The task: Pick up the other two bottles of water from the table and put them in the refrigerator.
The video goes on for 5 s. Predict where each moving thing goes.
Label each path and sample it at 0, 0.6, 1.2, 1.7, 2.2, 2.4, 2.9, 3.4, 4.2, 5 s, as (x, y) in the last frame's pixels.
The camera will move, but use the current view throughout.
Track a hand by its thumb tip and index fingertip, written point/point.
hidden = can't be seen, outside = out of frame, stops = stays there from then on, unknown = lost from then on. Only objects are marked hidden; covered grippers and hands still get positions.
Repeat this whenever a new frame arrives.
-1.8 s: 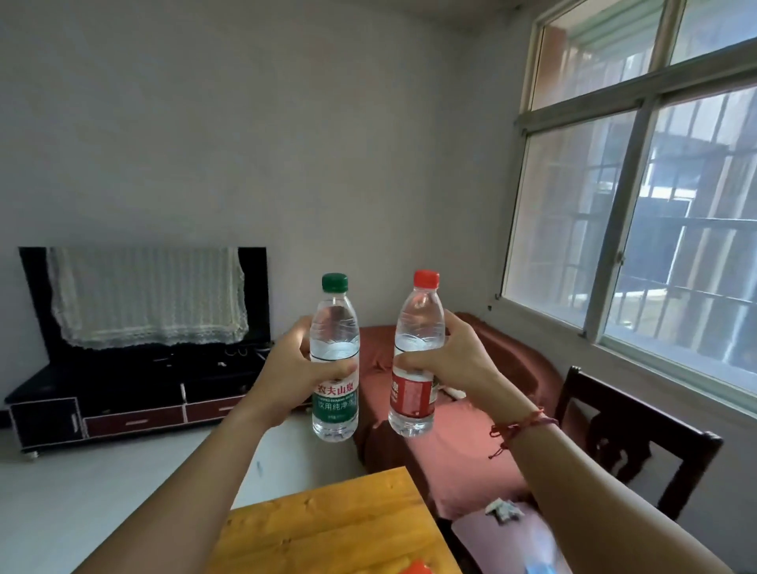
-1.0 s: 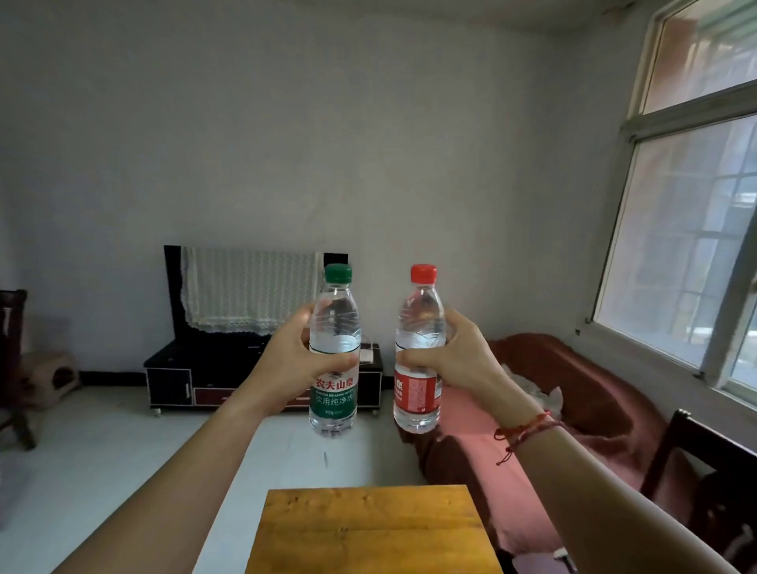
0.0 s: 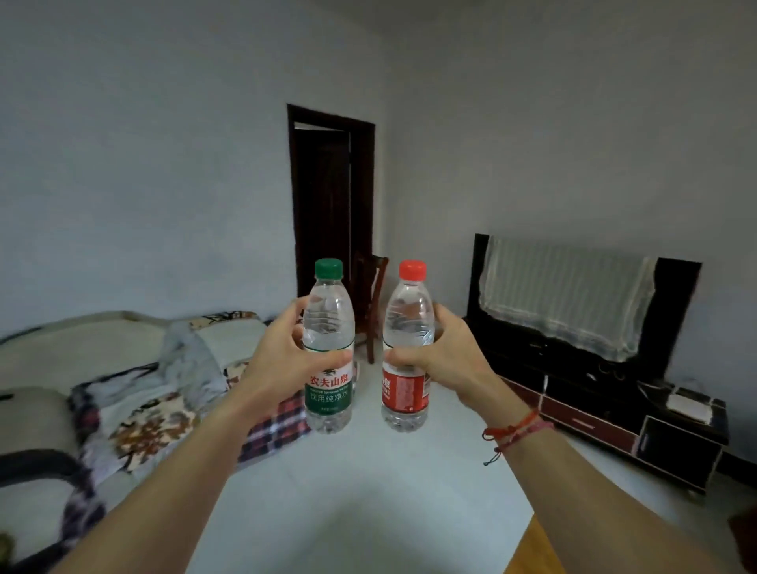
green-capped water bottle: (329, 348) (5, 473) hidden hidden hidden hidden hidden hidden hidden hidden
red-capped water bottle: (408, 348) (162, 397) hidden hidden hidden hidden hidden hidden hidden hidden
left hand: (350, 359)/(334, 307) (61, 478)/outside unknown
right hand: (387, 359)/(404, 322) (131, 429)/(139, 359) unknown

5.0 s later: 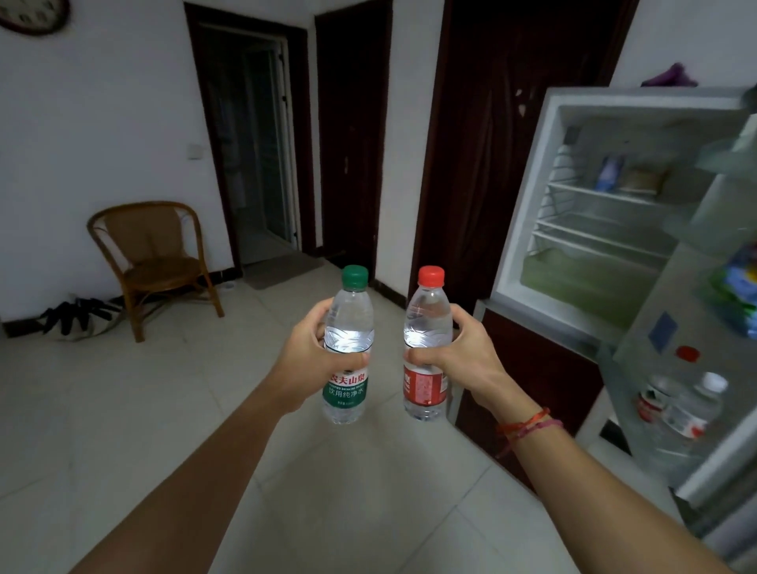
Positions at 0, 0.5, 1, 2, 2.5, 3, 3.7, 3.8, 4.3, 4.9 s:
green-capped water bottle: (349, 346) (388, 253) (410, 220) (552, 227) (598, 247) (613, 259) (639, 287) (642, 292) (642, 318) (640, 331)
red-capped water bottle: (427, 344) (438, 268) (451, 240) (585, 255) (619, 276) (632, 291) (657, 313) (658, 320) (654, 345) (653, 355)
left hand: (367, 361)/(352, 305) (400, 263)/(390, 236) (418, 238)/(417, 215) (552, 245)/(567, 230) (595, 263)/(613, 248) (608, 274)/(631, 258) (632, 300)/(655, 287) (633, 306)/(657, 292) (634, 332)/(660, 317) (631, 344)/(657, 331)
right hand: (405, 357)/(421, 317) (422, 270)/(435, 247) (439, 243)/(452, 228) (570, 253)/(594, 248) (599, 266)/(639, 274) (615, 284)/(648, 285) (634, 301)/(683, 310) (636, 310)/(681, 315) (637, 332)/(669, 340) (634, 342)/(666, 350)

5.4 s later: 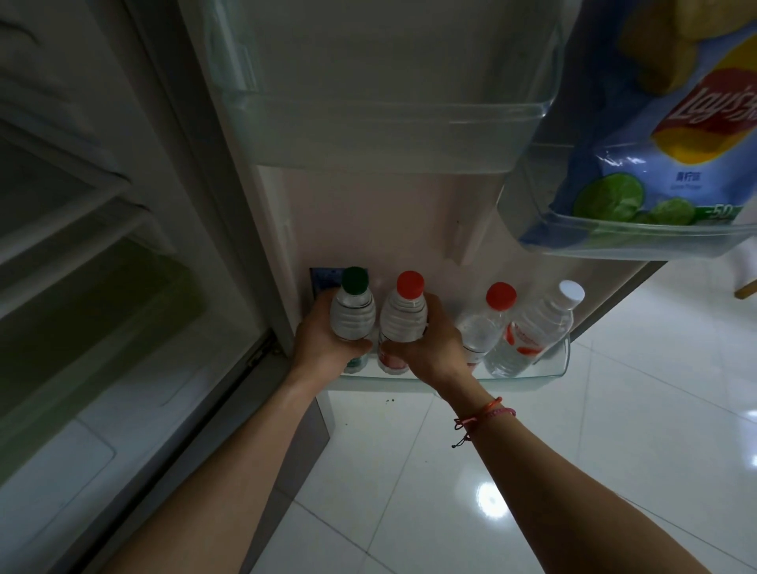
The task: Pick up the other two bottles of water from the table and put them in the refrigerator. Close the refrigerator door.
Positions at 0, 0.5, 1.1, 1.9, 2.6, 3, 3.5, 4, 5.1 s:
left hand: (373, 344)/(352, 297) (366, 348)/(345, 303) (362, 355)/(334, 304) (286, 421)/(217, 305) outside outside unknown
right hand: (386, 339)/(407, 312) (385, 337)/(409, 306) (387, 342)/(428, 292) (376, 391)/(409, 293) (82, 515)/(106, 340) outside/(3, 432) unknown

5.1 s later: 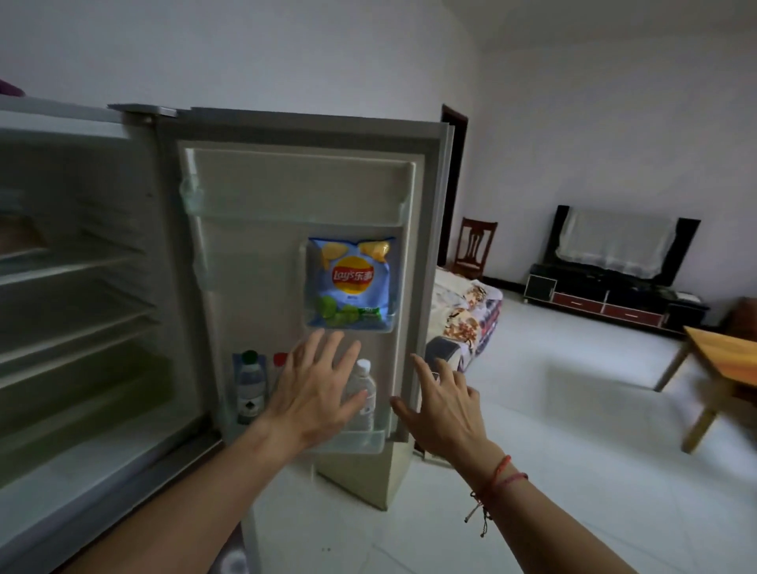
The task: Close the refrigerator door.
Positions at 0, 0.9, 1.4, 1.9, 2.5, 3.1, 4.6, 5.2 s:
upper refrigerator door: (310, 284) (309, 267) (308, 272) (297, 288) (263, 325) (101, 328) (68, 277) (71, 282)
left hand: (366, 391)/(348, 351) (432, 317)/(437, 291) (426, 319)/(433, 293) (407, 370)/(414, 336) (304, 472)/(317, 407) outside outside outside
right hand: (390, 394)/(414, 348) (400, 348)/(437, 326) (400, 352)/(434, 331) (391, 384)/(427, 358) (344, 429)/(347, 380) (15, 426)/(37, 334) outside outside

